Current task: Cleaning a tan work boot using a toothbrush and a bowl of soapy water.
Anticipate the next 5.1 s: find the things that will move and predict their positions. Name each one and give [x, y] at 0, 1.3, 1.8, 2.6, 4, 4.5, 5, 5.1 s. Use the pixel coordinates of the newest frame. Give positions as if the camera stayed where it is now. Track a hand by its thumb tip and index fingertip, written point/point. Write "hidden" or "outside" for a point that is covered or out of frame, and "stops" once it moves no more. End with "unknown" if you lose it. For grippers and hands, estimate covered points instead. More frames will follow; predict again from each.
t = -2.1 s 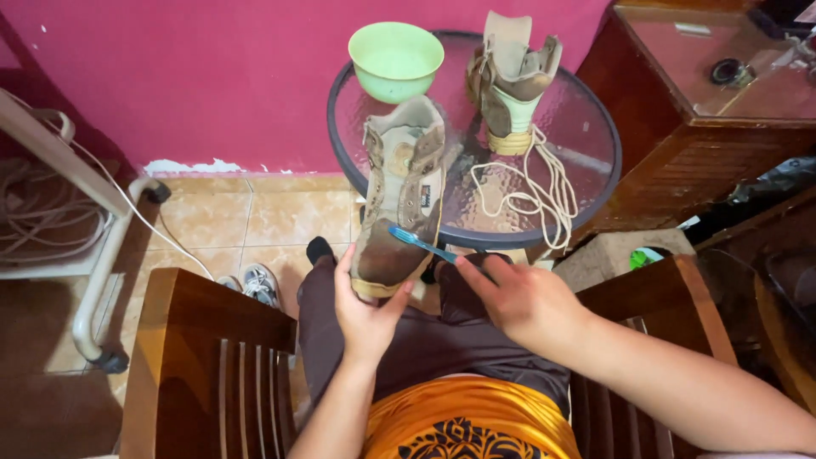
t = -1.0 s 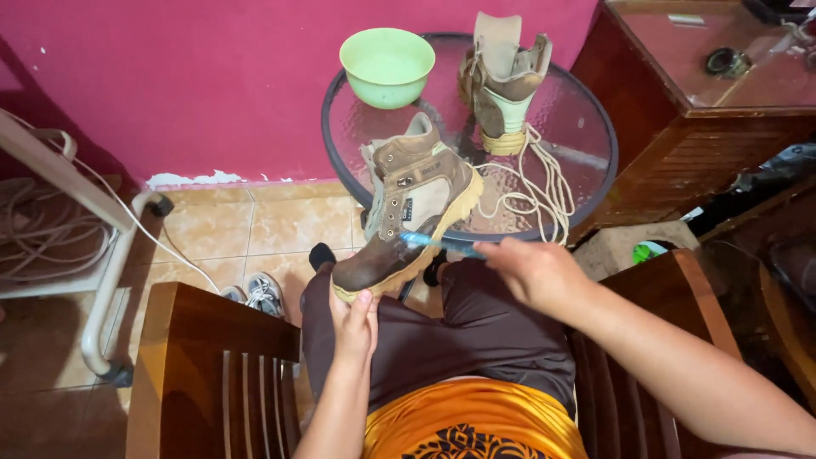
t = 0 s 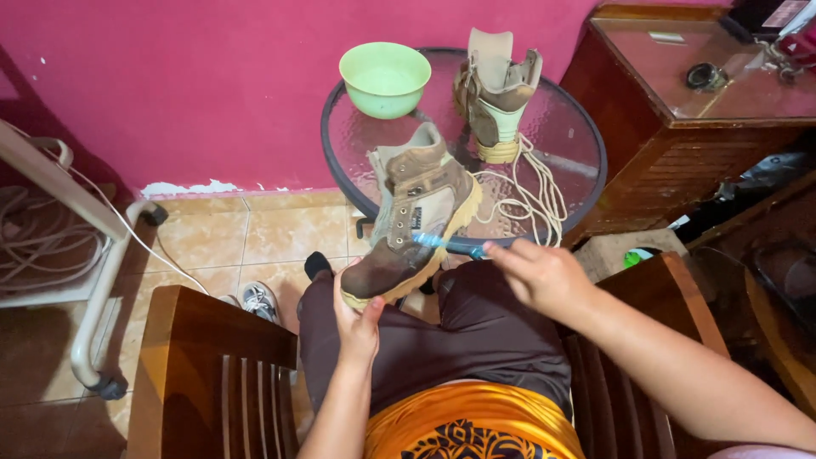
tan and brown work boot: [413, 217] [427, 227] [426, 225] [421, 219] [419, 227] [403, 227] [387, 229] [389, 232]
blue toothbrush: [465, 249] [470, 251] [472, 224] [443, 234] [455, 211] [445, 225] [449, 132] [445, 83]
left hand: [385, 297]/[357, 263] [404, 311]/[367, 263] [407, 311]/[369, 262] [413, 306]/[373, 263] [411, 311]/[371, 272] [396, 309]/[357, 270] [382, 312]/[340, 272] [385, 317]/[341, 273]
right hand: [507, 265]/[490, 251] [527, 263]/[498, 248] [530, 242]/[504, 226] [491, 249]/[473, 236] [497, 224]/[482, 205] [488, 233]/[468, 217] [502, 135]/[471, 125] [492, 95]/[468, 85]

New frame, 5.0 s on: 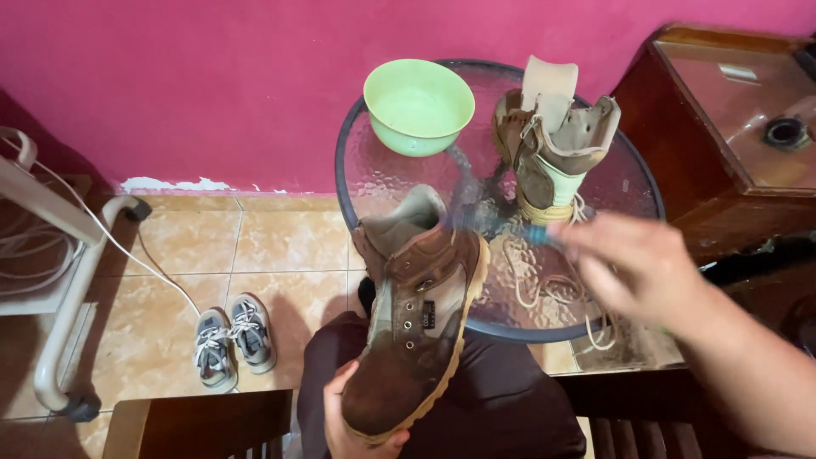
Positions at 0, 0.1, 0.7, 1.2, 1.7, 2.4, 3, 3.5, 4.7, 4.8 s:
tan and brown work boot: [413, 312] [414, 313] [415, 312] [406, 303] [403, 300] [472, 329] [478, 336] [482, 339] [490, 346] [493, 345]
blue toothbrush: [516, 229] [516, 160] [449, 103] [469, 88] [502, 123] [566, 311] [548, 325] [544, 318] [536, 348] [541, 344]
left hand: [405, 435]/[353, 363] [407, 434]/[353, 361] [407, 434]/[358, 357] [388, 419]/[349, 352] [381, 401]/[357, 363] [425, 419]/[403, 380] [436, 436]/[409, 382] [443, 443]/[413, 387] [458, 458]/[418, 392] outside/[419, 393]
right hand: [588, 244]/[553, 234] [580, 187]/[549, 170] [486, 105]/[480, 108] [503, 104]/[494, 107] [518, 141]/[515, 161] [598, 348]/[578, 340] [572, 360]/[559, 334] [587, 351]/[572, 327] [592, 373]/[577, 362] [607, 366]/[583, 359]

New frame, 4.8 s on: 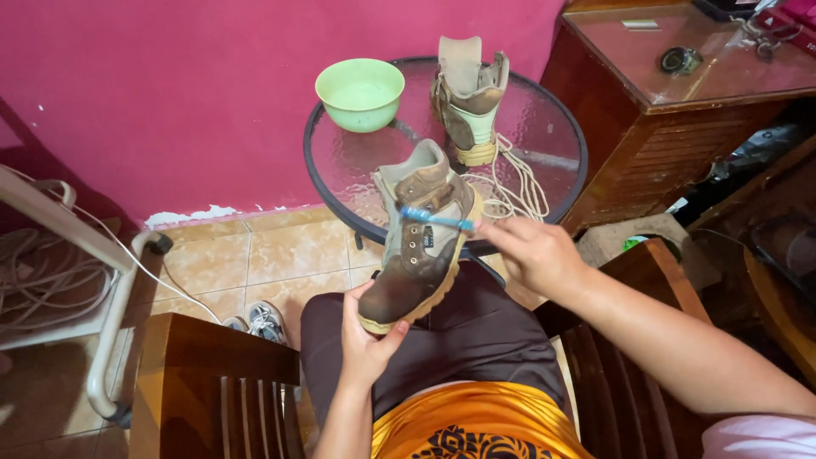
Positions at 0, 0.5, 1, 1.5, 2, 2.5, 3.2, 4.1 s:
blue toothbrush: [451, 223] [459, 206] [445, 191] [444, 200] [458, 206] [478, 199] [471, 207] [481, 207]
left hand: [406, 321]/[373, 285] [403, 318]/[374, 284] [397, 318]/[372, 283] [404, 320]/[374, 284] [399, 319]/[371, 283] [383, 317]/[362, 280] [362, 319]/[356, 282] [387, 324]/[374, 283]
right hand: [508, 235]/[478, 223] [518, 224]/[486, 209] [501, 218]/[470, 197] [490, 223]/[471, 207] [511, 225]/[487, 209] [508, 223]/[496, 201] [515, 220]/[492, 209] [524, 223]/[503, 207]

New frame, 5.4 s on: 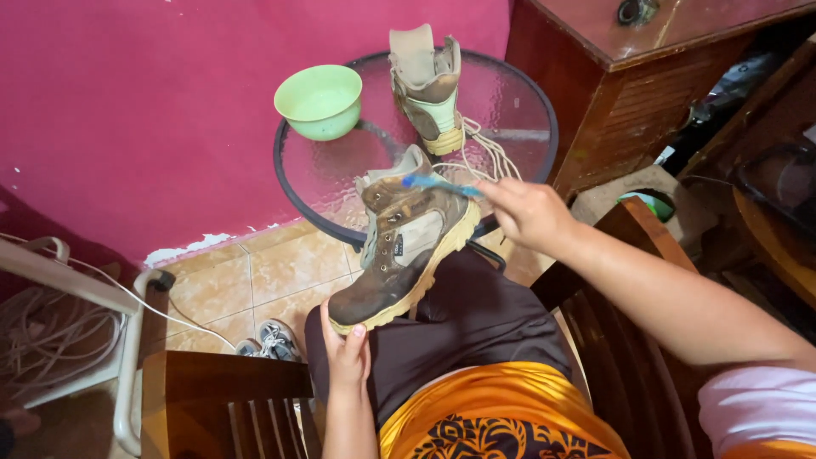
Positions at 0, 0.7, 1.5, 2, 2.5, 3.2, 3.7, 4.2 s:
blue toothbrush: [455, 189] [445, 196] [468, 183] [481, 168] [459, 194] [459, 219] stops
right hand: [499, 198]/[471, 186] [499, 200]/[468, 187] [513, 187]/[490, 174] [526, 181]/[506, 164] [502, 199]/[478, 181] [509, 230]/[477, 214] [511, 226]/[477, 207] [518, 219]/[482, 205]

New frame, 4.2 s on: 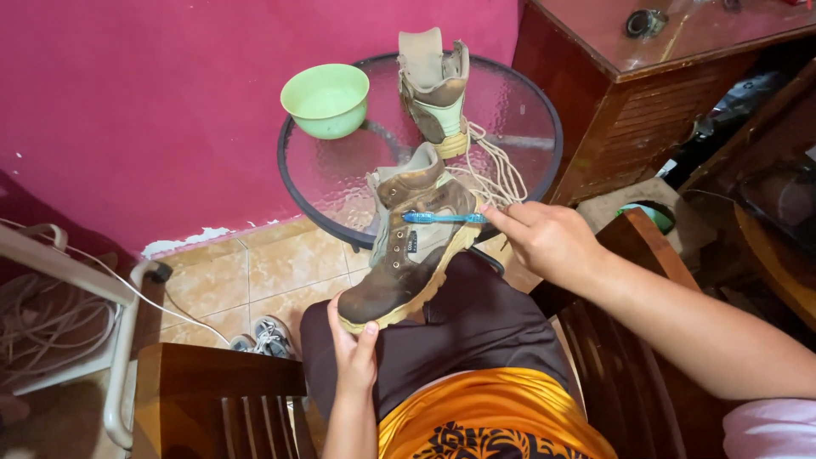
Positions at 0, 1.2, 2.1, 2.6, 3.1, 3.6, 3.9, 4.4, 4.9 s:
tan and brown work boot: [409, 240] [411, 238] [406, 240] [402, 237] [406, 239] [397, 237] [397, 233] [396, 232] [390, 235]
blue toothbrush: [458, 218] [481, 190] [491, 211] [491, 217] [488, 211] [467, 233] [461, 239] [474, 220] [471, 220]
left hand: [373, 322]/[351, 291] [373, 320]/[349, 292] [370, 320]/[348, 297] [363, 318]/[349, 295] [367, 319]/[352, 297] [390, 323]/[357, 307] [396, 320]/[361, 306] [396, 318]/[361, 304] [375, 320]/[346, 304]
right hand: [521, 225]/[485, 209] [531, 213]/[508, 189] [538, 224]/[509, 208] [538, 227]/[505, 216] [534, 221]/[504, 210] [513, 251]/[490, 233] [507, 251]/[482, 237] [519, 239]/[496, 221] [508, 231]/[488, 220]

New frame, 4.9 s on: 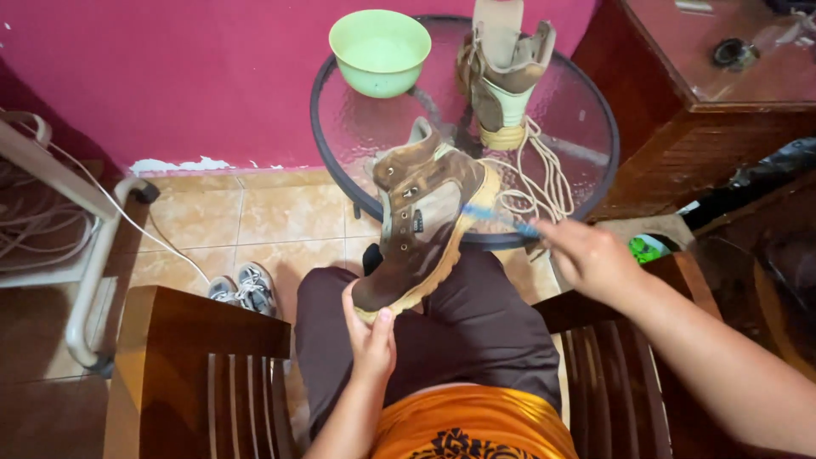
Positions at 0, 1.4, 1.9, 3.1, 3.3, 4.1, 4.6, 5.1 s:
tan and brown work boot: [421, 219] [424, 244] [412, 218] [409, 216] [409, 217] [422, 220] stops
blue toothbrush: [513, 224] [401, 49] [412, 49] [430, 53] [430, 54] [501, 212] [509, 201] [504, 206]
left hand: [388, 306]/[358, 281] [366, 288]/[364, 278] [358, 290]/[352, 255] [375, 295]/[355, 259] [375, 295]/[353, 258] [397, 297]/[358, 263] [376, 301]/[360, 274] [370, 302]/[357, 264]
right hand: [550, 246]/[532, 228] [418, 24]/[418, 36] [432, 28]/[432, 35] [465, 66]/[460, 67] [461, 67]/[455, 71] [528, 234]/[511, 211] [545, 225]/[527, 209] [544, 232]/[525, 214]

